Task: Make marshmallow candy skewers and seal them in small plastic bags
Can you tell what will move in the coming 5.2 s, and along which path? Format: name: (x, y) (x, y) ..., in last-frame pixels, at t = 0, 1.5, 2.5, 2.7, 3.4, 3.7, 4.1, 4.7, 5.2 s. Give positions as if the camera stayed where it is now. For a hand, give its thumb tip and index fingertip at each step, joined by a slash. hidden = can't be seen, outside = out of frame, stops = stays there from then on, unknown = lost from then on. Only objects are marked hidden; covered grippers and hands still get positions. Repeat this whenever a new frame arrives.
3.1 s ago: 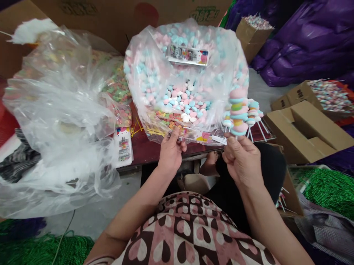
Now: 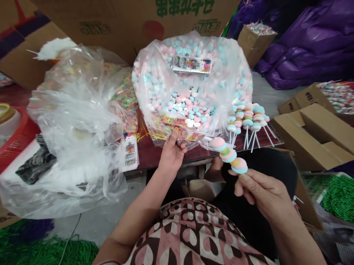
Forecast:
pastel marshmallow skewer: (228, 155) (211, 154) (209, 150) (208, 151) (201, 150) (204, 151) (202, 153) (205, 163) (196, 161)
small clear printed candy bag: (195, 139) (194, 143) (194, 140) (194, 139) (192, 139) (194, 140) (192, 145) (197, 155) (190, 158)
left hand: (179, 128)/(177, 136) (188, 132)/(182, 137) (198, 133)/(200, 137) (201, 135)/(202, 138) (205, 140)/(205, 141) (208, 143)/(209, 146) (206, 149)/(207, 142) (208, 162)/(212, 154) (208, 189)/(216, 171)
right hand: (239, 175)/(229, 173) (231, 169)/(228, 168) (225, 167)/(220, 163) (224, 166)/(220, 164) (217, 167)/(212, 172) (217, 170)/(215, 169) (221, 177)/(215, 175) (226, 194)/(216, 192) (214, 194)/(208, 197)

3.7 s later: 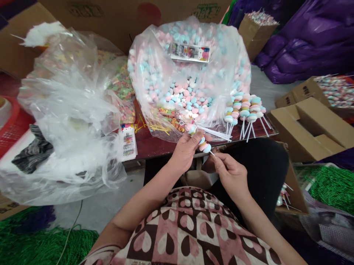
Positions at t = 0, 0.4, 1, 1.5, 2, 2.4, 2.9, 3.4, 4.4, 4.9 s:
pastel marshmallow skewer: (200, 139) (198, 141) (200, 149) (191, 146) (199, 139) (196, 144) (194, 143) (178, 138) (145, 137) (105, 139)
small clear printed candy bag: (190, 128) (188, 132) (192, 140) (186, 142) (197, 137) (196, 144) (194, 143) (178, 138) (145, 137) (105, 139)
left hand: (204, 130)/(205, 134) (201, 135)/(203, 129) (202, 146)/(207, 139) (202, 168)/(210, 154) (211, 163)/(207, 167) (219, 171)/(216, 173) (202, 158)/(204, 147) (199, 154)/(202, 153) (144, 154)/(152, 158) (110, 152)/(124, 155)
right hand: (212, 157)/(211, 157) (216, 163)/(210, 162) (220, 178)/(211, 177) (208, 177)/(202, 180) (218, 179)/(209, 171) (221, 169)/(214, 151) (214, 171)/(206, 156) (212, 160)/(205, 162) (138, 148)/(140, 140) (158, 126)/(158, 123)

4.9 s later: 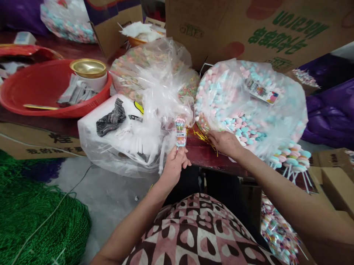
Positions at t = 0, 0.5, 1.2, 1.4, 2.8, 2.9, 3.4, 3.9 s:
pastel marshmallow skewer: (180, 132) (182, 132) (193, 134) (192, 133) (206, 132) (210, 133) (241, 155) (227, 143)
small clear printed candy bag: (180, 132) (182, 132) (193, 134) (192, 133) (206, 132) (210, 133) (242, 154) (227, 143)
gold twist tie: hidden hidden hidden hidden (207, 148) (210, 153) (227, 167) (221, 160)
left hand: (185, 146)/(186, 152) (187, 145)/(188, 151) (199, 146)/(197, 151) (198, 145)/(197, 150) (208, 145)/(205, 154) (212, 146)/(209, 156) (232, 167)/(224, 179) (223, 153)/(222, 168)
right hand: (210, 137)/(208, 134) (210, 138)/(209, 139) (211, 143)/(208, 142) (211, 144)/(210, 145) (212, 151)/(207, 151) (215, 153)/(210, 154) (230, 169)/(217, 157) (222, 157)/(223, 162)

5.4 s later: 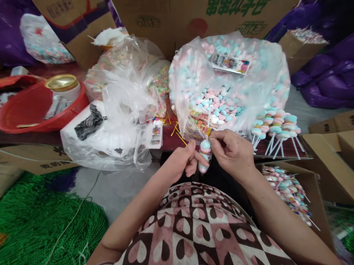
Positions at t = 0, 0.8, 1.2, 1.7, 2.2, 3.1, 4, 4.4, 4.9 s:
pastel marshmallow skewer: (205, 155) (262, 184) (317, 203) hidden hidden hidden hidden hidden hidden
small clear printed candy bag: (205, 155) (262, 184) (317, 203) hidden hidden hidden hidden hidden hidden
gold twist tie: (209, 134) (259, 160) hidden hidden hidden hidden hidden hidden hidden
small clear printed candy bag: (157, 133) (157, 133) (157, 133) (157, 133) (156, 134) (206, 149) (215, 150) (224, 153) (219, 145)
left hand: (192, 136)/(204, 162) (228, 168)/(235, 161) (198, 137)/(199, 131) (147, 133)/(145, 132) (154, 129)/(153, 129) (201, 152)/(201, 151) (203, 145)/(197, 154) (212, 145)/(206, 154) (211, 136)/(205, 147)
right hand: (211, 140)/(208, 143) (268, 163)/(261, 167) (319, 182)/(316, 183) (256, 172)/(251, 168) (223, 172)/(218, 167) (214, 143)/(214, 146) (230, 140)/(228, 156) (241, 141)/(240, 152) (283, 140)/(282, 143)

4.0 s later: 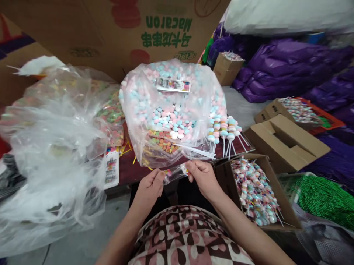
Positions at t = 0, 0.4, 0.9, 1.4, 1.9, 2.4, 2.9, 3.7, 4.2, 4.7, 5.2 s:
small clear printed candy bag: (176, 172) (185, 173) (179, 166) (164, 160) (163, 165) (162, 165) (168, 167) (169, 168) (173, 175) (172, 174) (174, 175)
pastel marshmallow skewer: (235, 124) (235, 124) (235, 124) (239, 124) (211, 153) (196, 165) (203, 166) (202, 168) (207, 170) (207, 171) (200, 174)
left hand: (163, 171)/(162, 182) (172, 168)/(171, 179) (168, 160)/(167, 173) (158, 158)/(155, 171) (153, 161)/(156, 172) (150, 163)/(151, 175) (152, 164)/(151, 176) (156, 164)/(154, 175) (157, 170)/(154, 180) (157, 169)/(157, 180) (160, 169)/(157, 179)
right hand: (185, 161)/(189, 176) (194, 160)/(198, 169) (231, 144)/(231, 145) (245, 145)/(238, 146) (232, 170)/(226, 167) (224, 176)/(218, 170) (230, 174)/(224, 168) (235, 175)/(228, 172) (230, 176)/(226, 171) (231, 176)/(225, 171) (231, 177)/(228, 174)

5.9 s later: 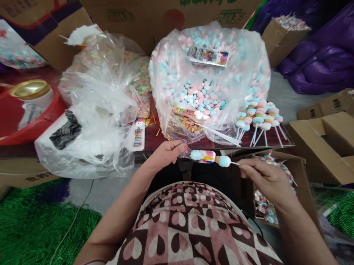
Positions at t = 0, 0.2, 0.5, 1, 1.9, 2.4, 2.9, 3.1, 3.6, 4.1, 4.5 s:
small clear printed candy bag: (196, 155) (191, 146) (182, 131) (183, 128) (173, 124) (176, 133) (186, 131) (187, 129) (185, 134) (185, 134) (178, 130)
pastel marshmallow skewer: (210, 158) (205, 152) (195, 141) (191, 137) (182, 133) (180, 137) (185, 129) (186, 128) (183, 132) (182, 130) (178, 130)
left hand: (187, 144)/(180, 154) (180, 136)/(181, 135) (181, 133)/(183, 130) (198, 141)/(199, 139) (193, 134)/(196, 136) (188, 133)/(190, 130) (200, 143)/(205, 143) (199, 144)/(199, 152) (205, 150)/(200, 159) (193, 137)/(199, 139) (192, 142)/(193, 151)
right hand: (240, 165)/(235, 165) (229, 165)/(226, 166) (215, 160)/(212, 160) (210, 157)/(205, 158) (205, 158)/(198, 159) (202, 161)/(197, 162) (202, 154)/(197, 159) (203, 160)/(196, 158) (205, 156)/(200, 141) (200, 160)/(194, 147) (195, 160)/(193, 166)

